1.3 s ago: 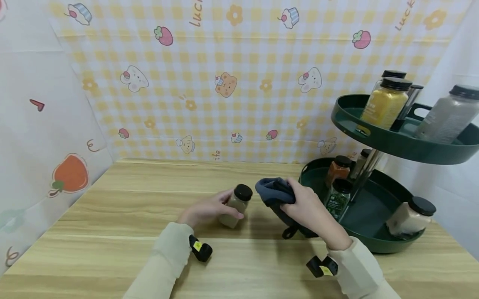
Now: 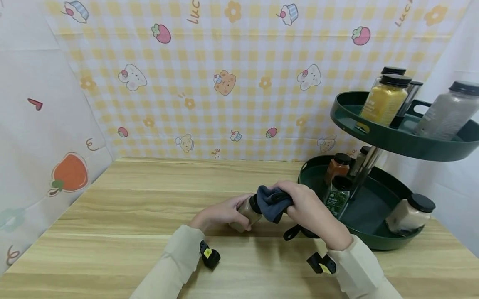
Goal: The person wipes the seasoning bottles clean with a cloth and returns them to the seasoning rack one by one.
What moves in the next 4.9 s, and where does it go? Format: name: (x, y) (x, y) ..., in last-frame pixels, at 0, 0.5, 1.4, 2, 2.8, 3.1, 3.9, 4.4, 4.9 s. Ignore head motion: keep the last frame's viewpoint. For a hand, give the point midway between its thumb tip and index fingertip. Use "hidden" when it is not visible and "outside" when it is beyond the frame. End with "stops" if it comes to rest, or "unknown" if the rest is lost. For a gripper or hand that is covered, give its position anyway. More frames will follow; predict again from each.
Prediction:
dark blue-gray cloth: (276, 206) (267, 215) (271, 213) (271, 212) (277, 207) (270, 213) stops

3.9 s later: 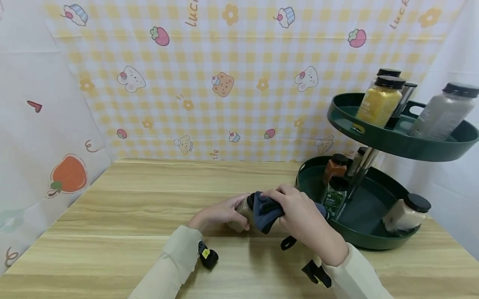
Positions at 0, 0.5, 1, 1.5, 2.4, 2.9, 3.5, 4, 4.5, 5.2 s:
left hand: (253, 218) (253, 217) (254, 217) (255, 217) (253, 217) (255, 216) (254, 218) (254, 213) (247, 206) (250, 217)

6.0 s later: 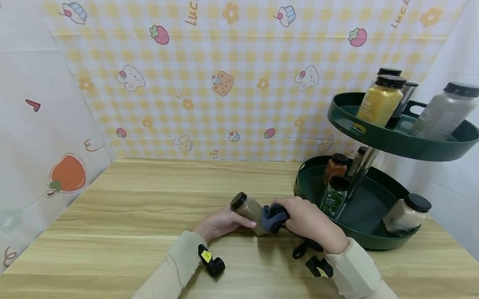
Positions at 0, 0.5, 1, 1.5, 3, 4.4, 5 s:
dark blue-gray cloth: (278, 221) (268, 214) (271, 214) (271, 216) (258, 215) (269, 216) (258, 214)
right hand: (278, 216) (261, 206) (264, 209) (268, 212) (259, 209) (270, 212) (260, 209)

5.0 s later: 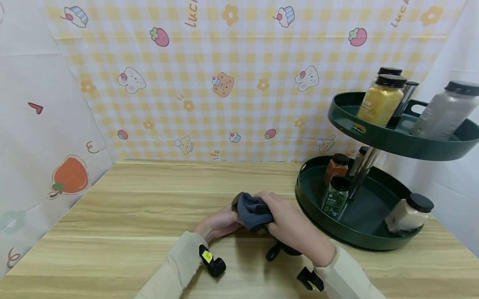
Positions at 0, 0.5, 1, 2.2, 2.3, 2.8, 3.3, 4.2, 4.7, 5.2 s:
dark blue-gray cloth: (259, 215) (272, 219) (257, 216) (265, 216) (270, 216) (260, 216) (274, 217) (279, 214) (265, 213) (269, 216)
left hand: (249, 221) (256, 220) (248, 219) (253, 217) (255, 217) (251, 217) (256, 216) (250, 209) stops
right hand: (261, 210) (272, 214) (259, 212) (267, 212) (271, 212) (261, 210) (276, 216) (276, 209) (263, 208) (271, 214)

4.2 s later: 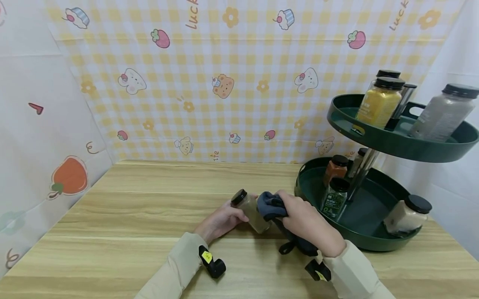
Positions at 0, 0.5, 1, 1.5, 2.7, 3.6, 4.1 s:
dark blue-gray cloth: (278, 215) (265, 214) (268, 217) (262, 215) (265, 214) (262, 214) (274, 218)
right hand: (276, 210) (262, 209) (270, 214) (259, 207) (260, 206) (263, 207) (275, 215)

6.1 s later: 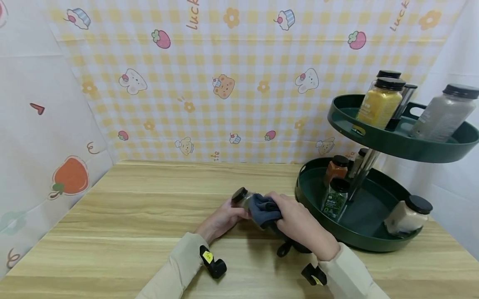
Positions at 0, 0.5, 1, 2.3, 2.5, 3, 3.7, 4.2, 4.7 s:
small black-capped bottle of tan seasoning: (248, 206) (249, 210) (249, 207) (242, 193) (239, 191) (240, 192) stops
dark blue-gray cloth: (269, 216) (271, 217) (278, 213) (278, 219) (272, 220) (276, 217) (276, 213) (268, 217) (279, 211)
left hand: (249, 206) (249, 210) (244, 204) (236, 190) stops
right hand: (269, 210) (270, 210) (273, 204) (272, 198) (265, 200) (272, 197) (272, 193) (264, 195) (276, 191)

